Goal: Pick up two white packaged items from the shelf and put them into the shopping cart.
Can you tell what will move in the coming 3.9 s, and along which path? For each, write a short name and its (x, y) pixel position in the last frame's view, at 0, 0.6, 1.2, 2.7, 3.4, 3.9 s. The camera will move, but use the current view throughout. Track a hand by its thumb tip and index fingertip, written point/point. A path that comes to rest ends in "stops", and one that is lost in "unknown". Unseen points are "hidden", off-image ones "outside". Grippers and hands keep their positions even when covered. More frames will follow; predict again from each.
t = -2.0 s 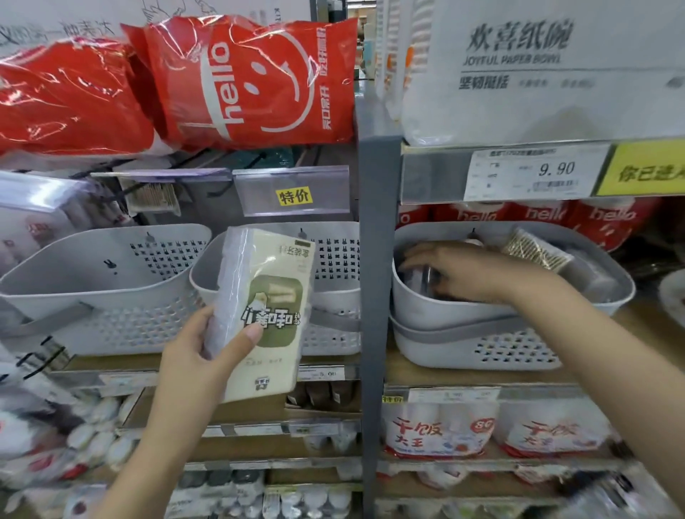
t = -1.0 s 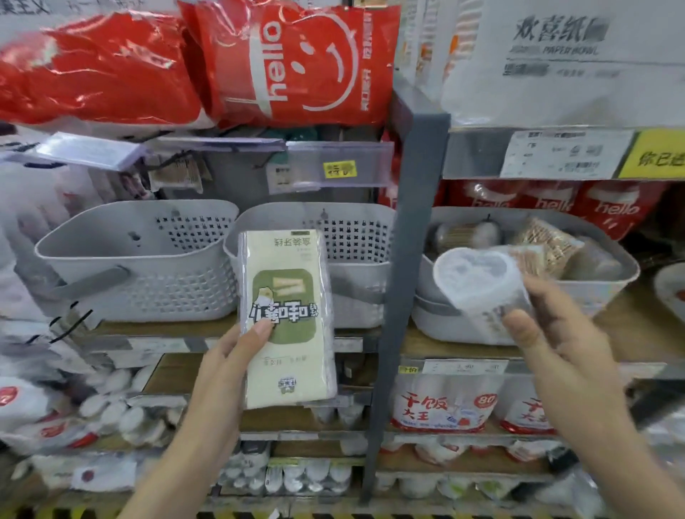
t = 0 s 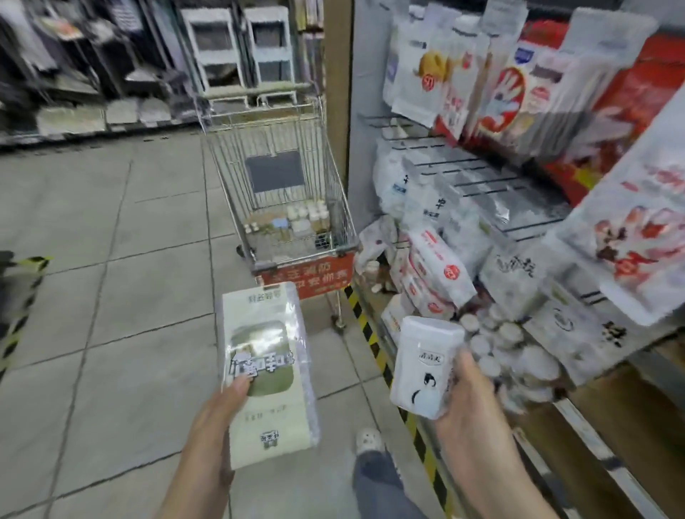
white and green flat floss package: (268, 372) (259, 225) (272, 183) (324, 228) stops
white heart-shaped plastic container: (426, 366) (363, 171) (317, 132) (313, 156) (284, 210) (261, 233)
left hand: (249, 384)/(282, 373) (250, 224)/(262, 223) (266, 175)/(274, 188) (321, 228)/(318, 234) (255, 226)/(258, 225) (245, 225)/(233, 217)
right hand: (450, 341)/(419, 332) (370, 187)/(361, 194) (322, 153)/(332, 175) (320, 182)/(326, 179) (285, 235)/(290, 226) (264, 255)/(264, 245)

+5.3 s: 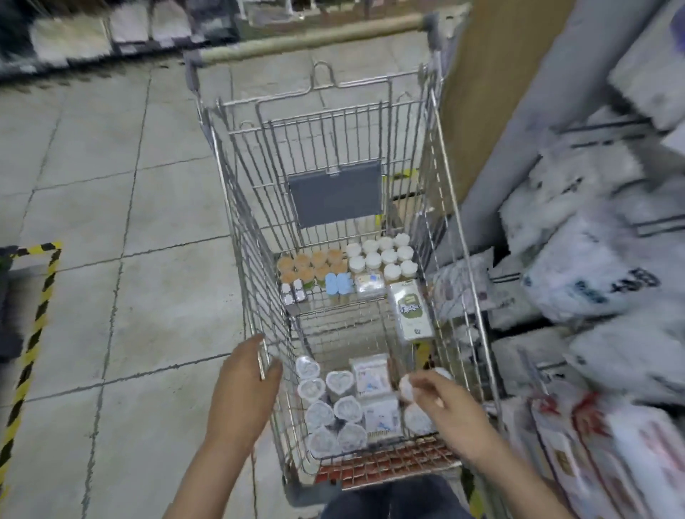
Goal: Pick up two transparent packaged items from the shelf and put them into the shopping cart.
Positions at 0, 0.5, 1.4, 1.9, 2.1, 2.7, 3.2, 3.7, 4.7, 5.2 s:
left hand: (277, 358)/(263, 328) outside unknown
right hand: (412, 391)/(403, 381) outside unknown

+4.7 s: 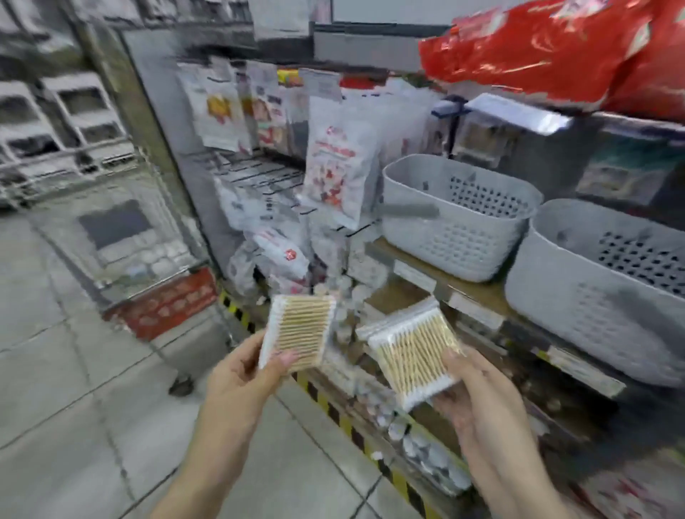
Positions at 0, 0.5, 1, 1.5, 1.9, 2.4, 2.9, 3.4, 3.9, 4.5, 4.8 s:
clear bag of cotton swabs: (299, 332) (107, 336) (119, 253) (94, 242) (89, 247) (116, 260) (145, 282) (159, 290) (154, 293) hidden hidden
clear bag of cotton swabs: (414, 354) (217, 309) (165, 244) (104, 221) (103, 230) (148, 242) (160, 251) (167, 257) (160, 276) (164, 296) (162, 296)
left hand: (291, 349)/(295, 327) (74, 339)/(97, 331) (113, 255)/(113, 253) (88, 243)/(71, 233) (85, 244)/(78, 239) (105, 258)/(106, 256) (136, 280)/(134, 281) (152, 299)/(158, 298) (156, 301)/(159, 298) stops
right hand: (443, 349)/(430, 337) (225, 310)/(223, 304) (168, 240)/(164, 238) (98, 224)/(96, 211) (103, 232)/(107, 216) (148, 240)/(150, 238) (165, 251)/(164, 247) (172, 257)/(173, 254) (166, 276)/(163, 271) (169, 292)/(168, 290) (167, 292)/(172, 289)

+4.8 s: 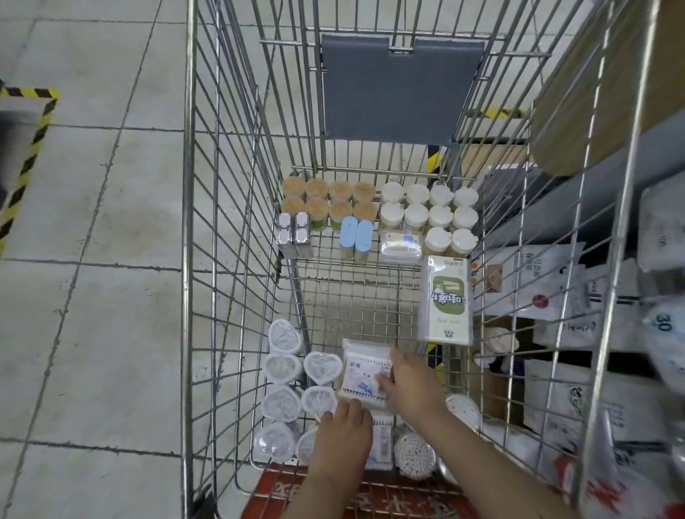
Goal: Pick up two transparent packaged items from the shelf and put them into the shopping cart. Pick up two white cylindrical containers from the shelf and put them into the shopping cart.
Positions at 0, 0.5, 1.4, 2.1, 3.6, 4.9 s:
right hand: (379, 368)/(391, 348) (410, 404)/(410, 375) unknown

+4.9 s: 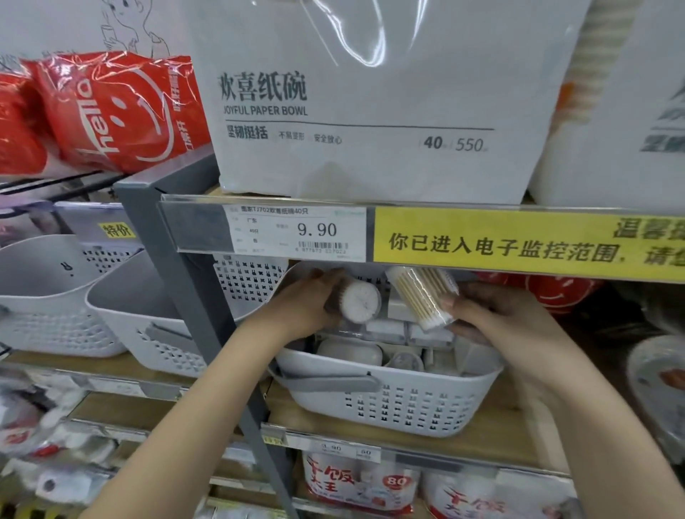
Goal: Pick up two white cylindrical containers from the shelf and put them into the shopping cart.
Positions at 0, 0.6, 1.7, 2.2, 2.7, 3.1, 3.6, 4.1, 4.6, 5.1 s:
round white-lidded cotton swab jar: (353, 300) (340, 321) outside hidden outside outside outside outside outside outside
round white-lidded cotton swab jar: (424, 294) (421, 299) outside outside outside outside outside outside outside outside
left hand: (347, 317)/(349, 268) (364, 307)/(350, 294) outside unknown
right hand: (438, 301)/(435, 289) (424, 313)/(427, 291) outside outside outside outside outside outside outside outside

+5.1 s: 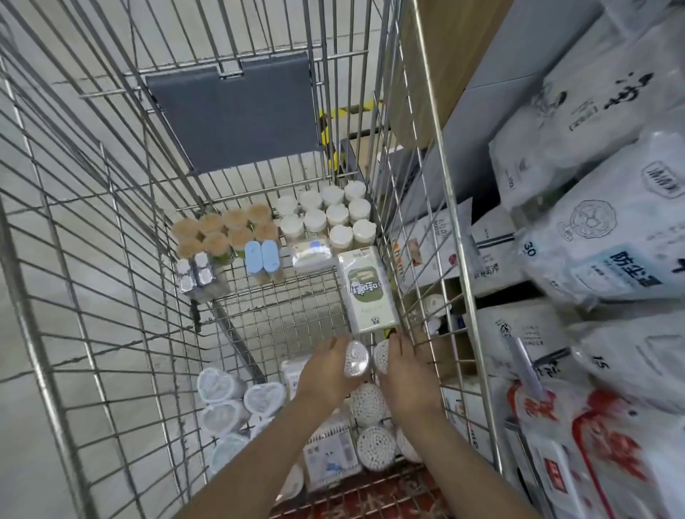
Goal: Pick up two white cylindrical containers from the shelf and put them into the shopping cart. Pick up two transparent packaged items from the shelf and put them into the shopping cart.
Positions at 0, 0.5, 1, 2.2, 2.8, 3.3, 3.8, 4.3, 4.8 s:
left hand: (370, 372)/(354, 334) (357, 375)/(352, 334) (319, 392)/(322, 361) unknown
right hand: (385, 367)/(394, 329) (389, 371)/(400, 331) (387, 413)/(387, 380) unknown

